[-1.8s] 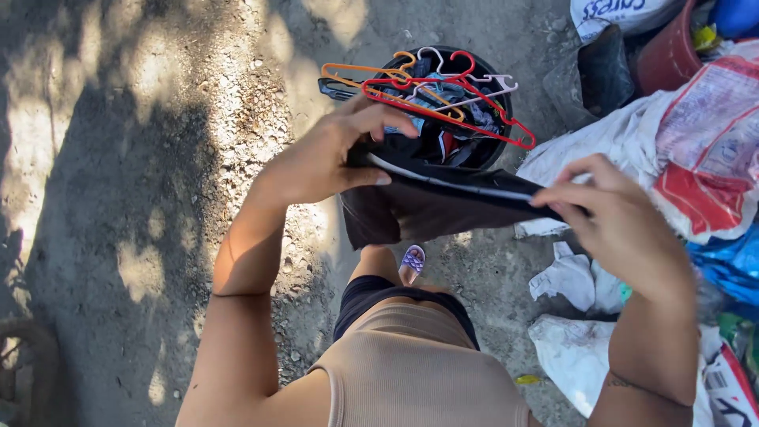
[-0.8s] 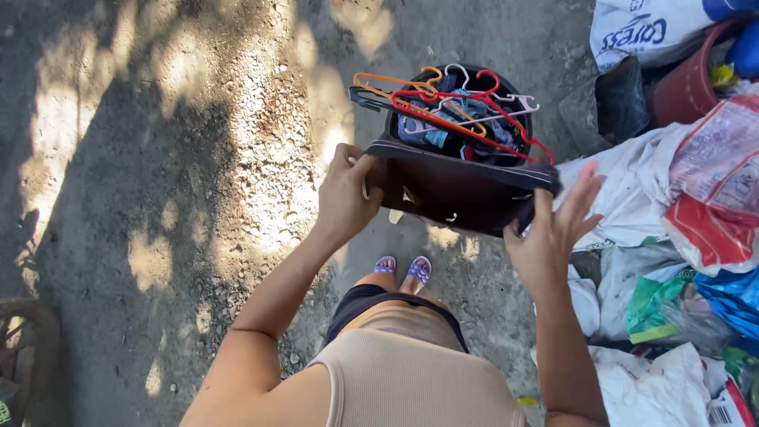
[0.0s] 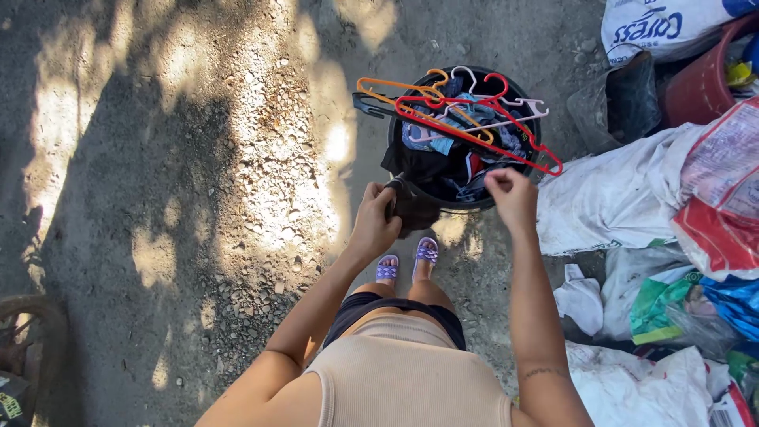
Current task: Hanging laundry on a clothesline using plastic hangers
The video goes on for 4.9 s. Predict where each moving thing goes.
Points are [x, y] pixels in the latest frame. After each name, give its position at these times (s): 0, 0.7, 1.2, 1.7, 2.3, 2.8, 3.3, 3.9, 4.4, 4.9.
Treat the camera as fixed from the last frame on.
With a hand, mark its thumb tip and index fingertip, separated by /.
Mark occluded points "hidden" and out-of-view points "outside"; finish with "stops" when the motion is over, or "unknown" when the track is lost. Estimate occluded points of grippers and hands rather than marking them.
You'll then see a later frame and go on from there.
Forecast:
dark brown T-shirt: [412, 206] [416, 192] [402, 192] [386, 200] [367, 204] [354, 193] [364, 238] [356, 255] [342, 247] [359, 234]
red plastic hanger: [480, 122] [477, 128] [480, 124] [486, 122] [482, 151] [487, 190] [449, 191] [457, 196] [367, 183] [372, 183]
left hand: [391, 222]/[390, 212] [397, 208]/[395, 203] [388, 210]/[389, 204] [374, 215]/[375, 209] [351, 183]/[350, 165] [333, 164]/[349, 155] [385, 177]/[388, 175] [377, 216]/[374, 218] [299, 211]/[290, 233] [310, 213]/[307, 224]
right hand: [484, 180]/[484, 176] [499, 120]/[504, 113] [505, 112]/[506, 107] [512, 114]/[513, 109] [518, 151]/[524, 143] [510, 189]/[517, 183] [447, 197]/[453, 192] [390, 218]/[399, 220] [463, 209]/[448, 194] [492, 183]/[480, 156]

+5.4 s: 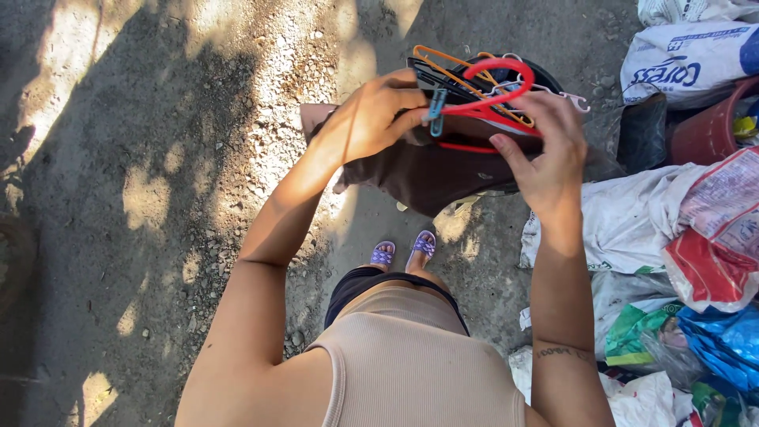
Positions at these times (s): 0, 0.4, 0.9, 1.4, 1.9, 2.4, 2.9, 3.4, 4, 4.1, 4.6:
dark brown T-shirt: [433, 172] [470, 177] [482, 185] [481, 193] [474, 206] [450, 194] [514, 231] [631, 394] outside outside outside
red plastic hanger: [486, 113] [534, 130] [543, 143] [528, 149] [514, 154] [488, 137] [588, 211] outside outside outside outside
left hand: [431, 113]/[423, 117] [410, 112]/[406, 106] [395, 108]/[397, 107] [429, 138]/[432, 131] [425, 147]/[420, 143] [395, 130]/[382, 128] [481, 166]/[471, 146] [660, 288]/[654, 261] outside outside outside
right hand: [493, 132]/[509, 110] [549, 131]/[549, 140] [559, 145]/[560, 142] [539, 148]/[540, 148] [544, 166]/[540, 153] [558, 188]/[559, 174] [637, 280]/[642, 284] outside outside outside outside

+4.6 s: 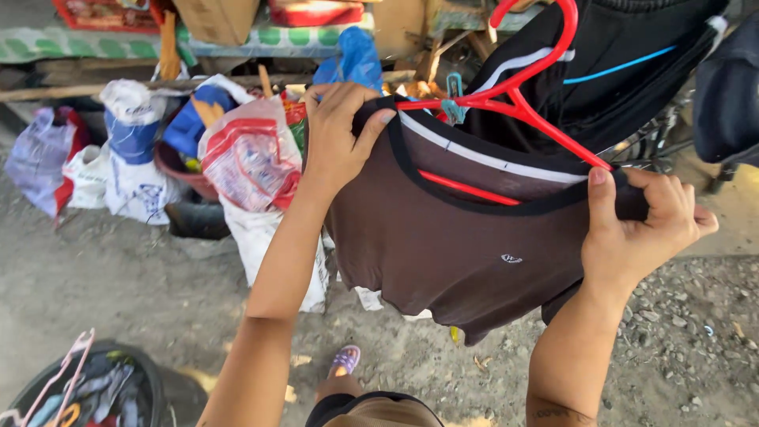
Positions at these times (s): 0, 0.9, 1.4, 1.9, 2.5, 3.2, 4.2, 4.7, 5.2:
dark brown T-shirt: [457, 243] [450, 93] [434, 53] [436, 72] outside stops
red plastic hanger: [510, 107] outside outside outside outside outside hidden hidden hidden
left hand: [390, 110]/[380, 108] outside outside outside [408, 24]/outside [317, 216]/[294, 171] outside outside outside
right hand: [594, 166]/[615, 182] outside outside outside [486, 44]/[509, 15] [368, 198]/[376, 167] [90, 390]/[75, 354] outside outside

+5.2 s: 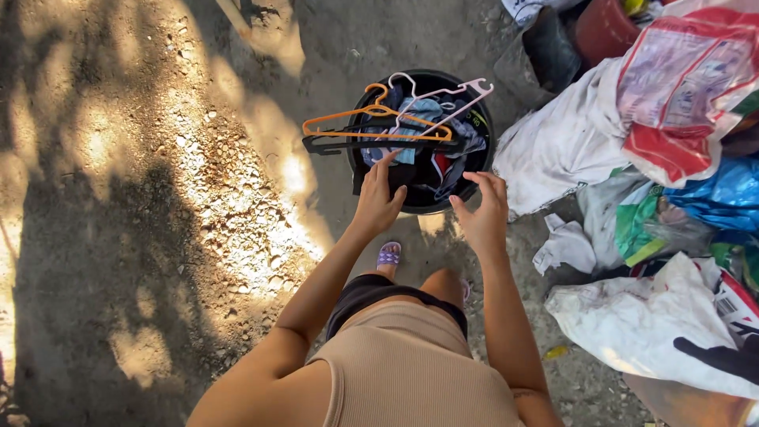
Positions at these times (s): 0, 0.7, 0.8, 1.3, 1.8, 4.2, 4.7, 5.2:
blue patterned shorts: [409, 128] [409, 128] [409, 128] [420, 114] [426, 147] [609, 116] [602, 129] [586, 171]
orange plastic hanger: [377, 121] [377, 121] [377, 121] [375, 121] [375, 109] [348, 93] stops
black plastic hanger: [370, 144] [370, 144] [370, 144] [373, 147] [367, 130] [332, 124] stops
left hand: [405, 189]/[398, 152] [400, 170]/[396, 135] [413, 162]/[418, 120] [410, 150]/[423, 132] [402, 134]/[417, 120] [498, 118]/[500, 108] [468, 125]/[474, 97] [541, 64]/outside
right hand: [453, 195]/[467, 175] [411, 188]/[424, 165] [407, 175]/[424, 154] [408, 153]/[409, 152] [433, 157]/[438, 162] unknown

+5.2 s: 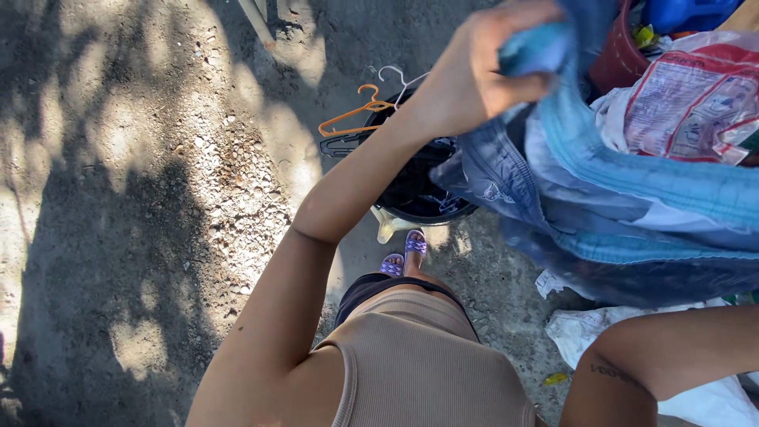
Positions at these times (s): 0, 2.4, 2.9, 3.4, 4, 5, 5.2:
pale pink plastic hanger: [403, 85] [403, 85] [403, 85] [403, 85] [403, 85] outside outside
blue patterned shorts: [593, 196] [403, 181] [422, 189] [431, 183] [443, 149] [433, 174] [434, 172]
left hand: [556, 94]/[566, 18] [399, 178]/[418, 125] [251, 168]/[254, 155] [298, 185]/[316, 151] [403, 178]/[423, 154] [389, 153]/[402, 133] [389, 150]/[401, 131]

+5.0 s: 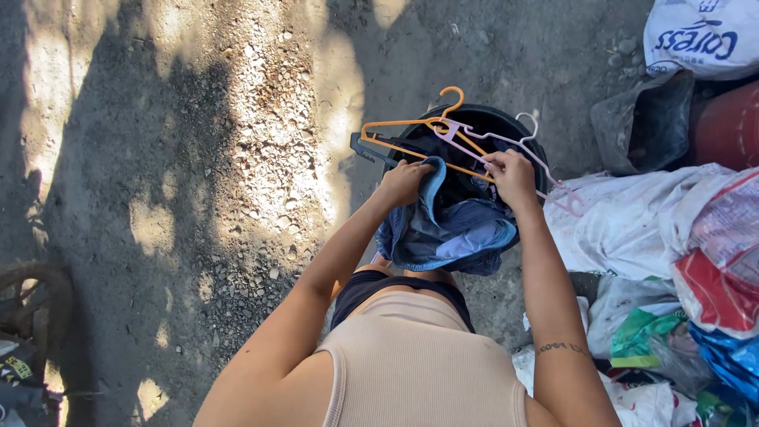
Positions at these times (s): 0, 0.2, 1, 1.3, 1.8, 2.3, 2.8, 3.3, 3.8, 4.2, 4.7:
pale pink plastic hanger: [512, 154] [517, 158] [509, 285] [552, 407] outside [490, 329] [474, 345] [479, 344] [467, 351] [472, 361] outside
blue patterned shorts: [448, 225] [448, 227] [428, 264] [410, 345] [400, 323] [442, 360] [431, 396] [433, 384] [436, 389] [435, 383] outside
left hand: [412, 186]/[434, 169] [412, 187]/[432, 170] [417, 241]/[414, 234] [421, 337]/[417, 316] outside/[395, 421] [293, 324]/[325, 290] [308, 348]/[337, 322] [304, 376]/[336, 336] [300, 366]/[328, 335] [322, 327]/[342, 339] [292, 412]/[316, 392]
right hand: [484, 163]/[482, 158] [487, 169]/[487, 164] [441, 269]/[440, 260] [493, 410]/[506, 401] [472, 340]/[469, 318] [580, 398]/[603, 391] [621, 403]/[648, 422] [615, 396]/[627, 375] [627, 413]/[615, 379] [612, 395]/[582, 360] outside

